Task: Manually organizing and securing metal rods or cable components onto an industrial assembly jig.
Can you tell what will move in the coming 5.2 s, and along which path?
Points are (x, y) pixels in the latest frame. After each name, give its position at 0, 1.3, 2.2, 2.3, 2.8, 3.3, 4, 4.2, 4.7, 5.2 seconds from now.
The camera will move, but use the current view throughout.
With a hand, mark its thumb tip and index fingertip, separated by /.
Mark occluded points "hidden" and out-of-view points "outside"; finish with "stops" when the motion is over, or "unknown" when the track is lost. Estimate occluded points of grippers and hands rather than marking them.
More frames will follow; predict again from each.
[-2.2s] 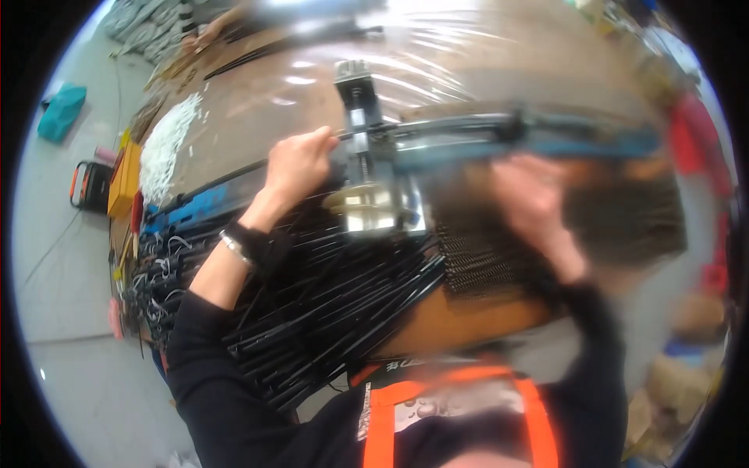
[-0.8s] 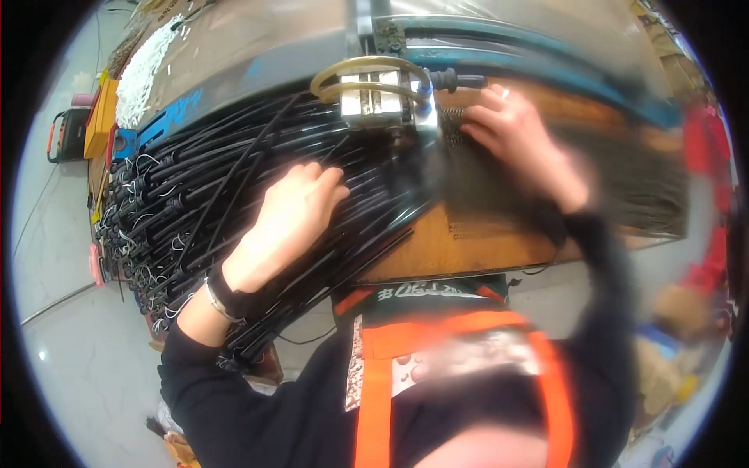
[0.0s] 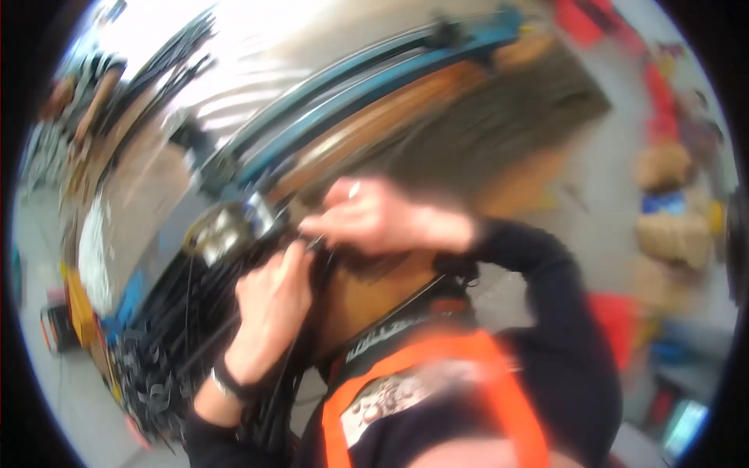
black umbrella shaft: (252, 333) (163, 203) (83, 262) (79, 270) (100, 329) (107, 310) (136, 265) (136, 266) (140, 253) (147, 252)
long coil spring: hidden (342, 105) (232, 88) (230, 60) (104, 108) (135, 150) hidden hidden hidden hidden
black valve lever: (281, 204) (281, 204) (281, 204) (281, 204) (281, 204) (281, 204) (281, 204) (281, 204) (272, 194) (264, 183)
left hand: (306, 260)/(299, 260) (216, 181)/(233, 143) (95, 251)/(87, 230) (80, 255)/(71, 236) (100, 318)/(91, 305) (109, 304)/(100, 291) (186, 194)/(182, 199) (188, 191)/(185, 199) (183, 194)/(181, 200) (183, 198)/(180, 205)
right hand: (327, 239)/(308, 227) (348, 122)/(344, 91) (323, 109)/(316, 96) (308, 112)/(302, 104) (171, 177)/(169, 172) (205, 147)/(203, 152) (386, 40)/(387, 37) (390, 40)/(391, 37) (320, 147)/(308, 133) (291, 181)/(282, 163)

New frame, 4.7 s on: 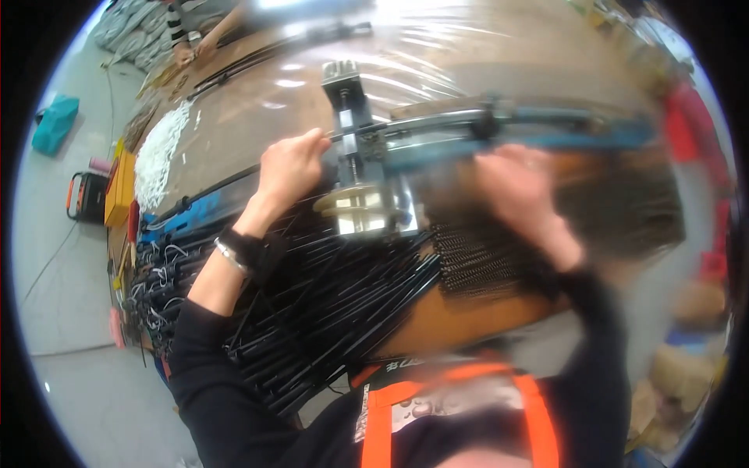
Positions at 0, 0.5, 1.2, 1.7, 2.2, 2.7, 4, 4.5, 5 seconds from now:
black umbrella shaft: hidden hidden hidden (311, 325) (367, 165) (406, 134) (159, 140) (161, 213) (176, 201)
long coil spring: hidden hidden hidden hidden (533, 159) (553, 155) (408, 39) (303, 15) (307, 22)
left hand: (325, 143)/(318, 147) (323, 146)/(315, 151) (360, 275)/(358, 268) (385, 286)/(392, 267) (405, 185)/(436, 167) (440, 149)/(472, 133) (166, 134)/(165, 111) (168, 206)/(162, 187) (185, 193)/(179, 178)
right hand: (484, 178)/(483, 161) (444, 192)/(441, 171) (448, 224)/(457, 215) (461, 240)/(444, 230) (533, 180)/(548, 153) (554, 155)/(565, 131) (464, 141)/(462, 130) (319, 139)/(320, 133) (313, 136)/(312, 127)

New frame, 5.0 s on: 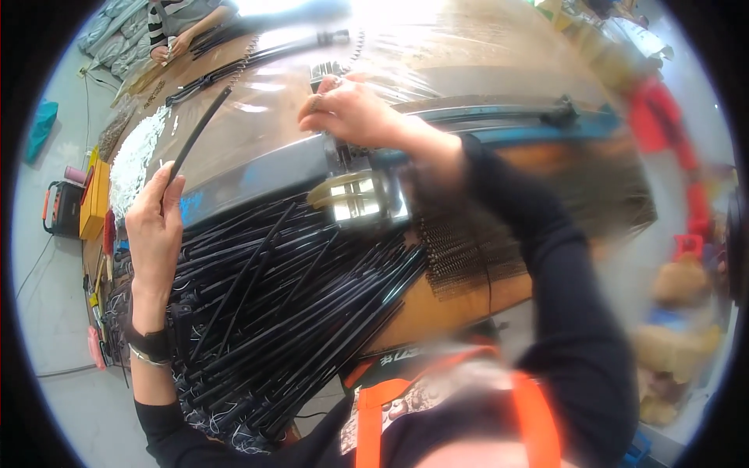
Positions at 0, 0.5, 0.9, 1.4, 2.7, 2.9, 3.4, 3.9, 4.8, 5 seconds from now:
black umbrella shaft: (164, 190) (163, 188) (173, 196) (220, 175) (226, 166) (198, 139) hidden hidden (226, 117) (226, 117)
black umbrella shaft: hidden hidden hidden hidden hidden hidden hidden (328, 365) (422, 139) (457, 137)
long coil spring: (307, 18) (267, 56) (351, 109) hidden hidden hidden hidden hidden hidden hidden
long coil spring: hidden hidden hidden hidden hidden hidden hidden hidden (531, 173) (551, 174)
left hand: (175, 180)/(168, 166) (174, 184)/(170, 168) (201, 178)/(202, 161) (319, 143)/(308, 147) (305, 134)/(299, 138) (268, 122)/(269, 121) (330, 297)/(325, 288) (391, 258)/(381, 252) (450, 151)/(471, 132) (481, 150)/(489, 136)
right hand: (305, 127)/(303, 120) (302, 132)/(302, 133) (489, 101)/(484, 103) (532, 107)/(533, 105) (423, 179)/(419, 161) (438, 202)/(442, 188) (432, 206)/(437, 203) (437, 234)/(424, 222) (534, 162)/(540, 136) (545, 156)/(553, 133)

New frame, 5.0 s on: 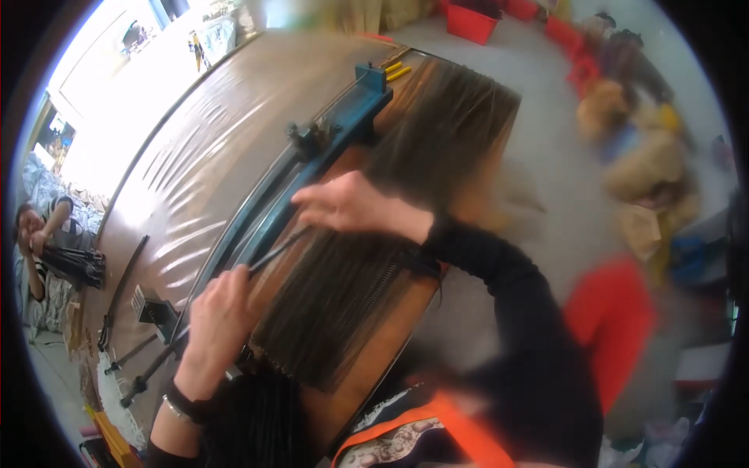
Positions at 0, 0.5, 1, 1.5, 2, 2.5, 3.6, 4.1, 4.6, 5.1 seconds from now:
black umbrella shaft: (211, 307) (210, 305) (164, 331) (156, 392) (123, 392) (125, 429) (154, 431) (160, 403) stops
long coil spring: (334, 212) (335, 201) (285, 231) (230, 289) (169, 269) (141, 278) (179, 301) hidden hidden hidden
left hand: (238, 288)/(233, 273) (246, 271)/(255, 252) (181, 320)/(182, 292) (181, 375)/(177, 352) (131, 401)/(121, 386) (122, 435)/(111, 424) (152, 428)/(143, 418) (173, 356)/(174, 362) stops
right hand: (314, 203)/(302, 177) (340, 160)/(334, 145) (315, 237)/(306, 228) (243, 306)/(228, 289) (242, 271)/(232, 258) (155, 343)/(153, 340) (230, 216)/(226, 222) (280, 167)/(280, 164) (283, 167)/(280, 164) (257, 304)/(235, 296)

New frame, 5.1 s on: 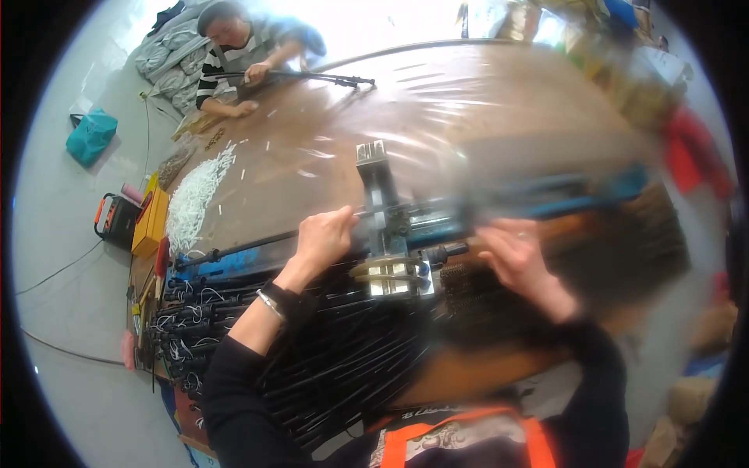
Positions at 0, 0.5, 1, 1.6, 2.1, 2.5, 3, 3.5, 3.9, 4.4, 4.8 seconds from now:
black umbrella shaft: (275, 239) (282, 237) (283, 218) (286, 196) stops
black umbrella shaft: hidden hidden hidden hidden hidden (328, 391) (328, 341) (434, 281) (461, 255) (496, 262) (468, 265)
long coil spring: hidden hidden hidden hidden hidden hidden hidden (579, 284) (589, 268) (599, 251) (569, 250)
black valve lever: (451, 250) (449, 249) (464, 241) hidden hidden hidden hidden hidden hidden hidden hidden
left hand: (354, 218)/(346, 223) (350, 215)/(343, 221) (323, 268)/(325, 264) (377, 343)/(390, 320) (396, 351)/(412, 326) (432, 335)/(431, 320) (435, 324)/(438, 316) (498, 288)/(515, 275) (521, 264)/(528, 250) (519, 272)/(532, 257) (495, 262)/(511, 246)
right hand: (487, 252)/(483, 232) (453, 257)/(450, 243) (465, 301)/(469, 291) (453, 301)/(455, 296) (471, 310)/(463, 300) (482, 299)/(467, 295) (482, 298)/(475, 294) (569, 279)/(576, 255) (612, 246)/(617, 239) (608, 239)/(611, 238) (573, 240)/(575, 233)

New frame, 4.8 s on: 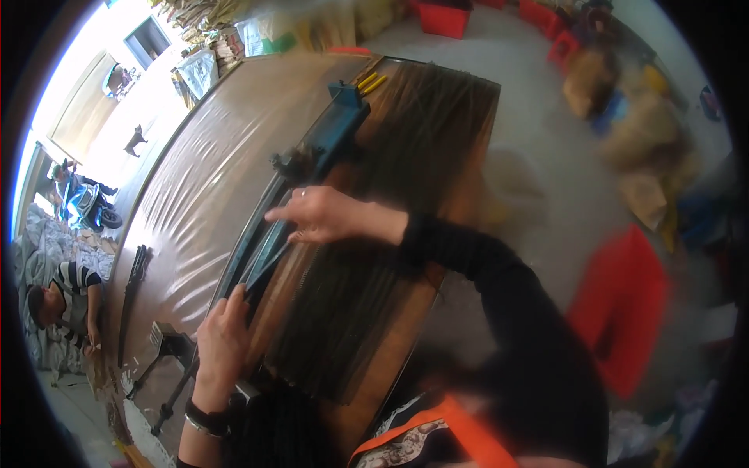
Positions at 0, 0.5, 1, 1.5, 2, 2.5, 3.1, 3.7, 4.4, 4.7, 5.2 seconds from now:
black umbrella shaft: (213, 337) (180, 389) (179, 438) (187, 437) (189, 435) (142, 435) (169, 463) (175, 465) (180, 460) (179, 429) (183, 426)
long coil spring: (302, 225) (246, 280) (254, 323) (253, 326) (242, 339) (154, 258) (113, 313) (116, 325) (198, 331) hidden hidden
left hand: (236, 311)/(235, 289) (202, 357)/(198, 335) (205, 397)/(196, 384) (212, 398)/(205, 385) (207, 408)/(202, 396) (144, 431)/(134, 423) (170, 459)/(161, 453) (175, 459)/(167, 454) (181, 449)/(173, 441) (194, 376)/(193, 376) (199, 372)/(199, 378)
right hand: (295, 214)/(294, 206) (262, 277)/(266, 277) (268, 317)/(259, 311) (262, 327)/(246, 321) (246, 347)/(228, 336) (223, 309)/(224, 306) (175, 367)/(171, 362) (172, 368)/(168, 365) (228, 252)/(230, 259) (278, 191)/(274, 191) (275, 198)/(268, 196)

